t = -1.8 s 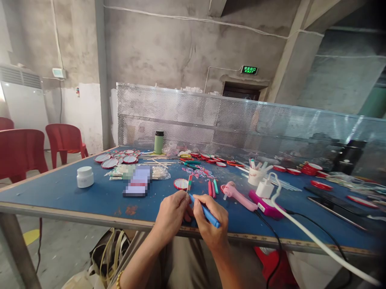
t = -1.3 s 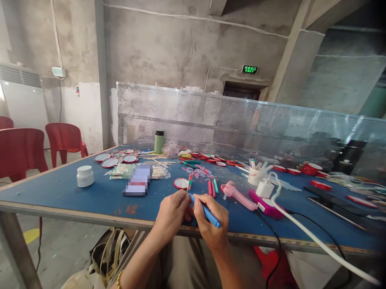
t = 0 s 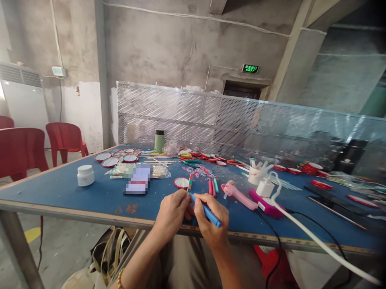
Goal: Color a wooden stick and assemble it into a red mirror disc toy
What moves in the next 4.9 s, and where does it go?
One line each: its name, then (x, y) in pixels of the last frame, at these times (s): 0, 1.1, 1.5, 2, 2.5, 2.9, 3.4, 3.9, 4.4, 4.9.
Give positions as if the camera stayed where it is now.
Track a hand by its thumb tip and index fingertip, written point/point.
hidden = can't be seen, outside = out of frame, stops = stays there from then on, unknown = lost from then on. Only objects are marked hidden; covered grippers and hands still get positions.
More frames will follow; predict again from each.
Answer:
wooden stick with red and green bands: (190, 185) (190, 185) (190, 185) (190, 185) (189, 185) (189, 185) (189, 185) (189, 185) (192, 187) (185, 193)
left hand: (190, 195)/(188, 209) (190, 195)/(189, 209) (190, 196)/(188, 209) (190, 196)/(188, 208) (190, 196)/(188, 209) (190, 195)/(189, 208) (190, 195)/(188, 208) (190, 196)/(189, 208) (190, 198)/(190, 209) (184, 205)/(188, 212)

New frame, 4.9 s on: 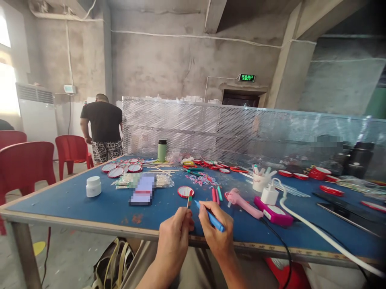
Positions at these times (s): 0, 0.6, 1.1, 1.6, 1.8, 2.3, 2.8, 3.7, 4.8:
wooden stick with red and green bands: (189, 202) (183, 178) (190, 158) (187, 167) (189, 167) (186, 166) (186, 168) stops
blue marker pen: (210, 217) (227, 198) (209, 149) (205, 158) (207, 165) (204, 167) (204, 168) stops
left hand: (188, 214)/(192, 222) (190, 186)/(189, 192) (195, 164)/(194, 167) (195, 171)/(191, 176) (194, 172)/(191, 176) (194, 171)/(192, 174) (193, 173)/(190, 176) (195, 172)/(192, 176) (198, 175)/(194, 178)
right hand: (203, 205)/(199, 213) (216, 188)/(210, 187) (204, 141)/(198, 145) (198, 150)/(194, 158) (199, 157)/(194, 165) (198, 161)/(197, 165) (197, 163)/(197, 169) (193, 163)/(193, 168) (194, 167)/(195, 173)

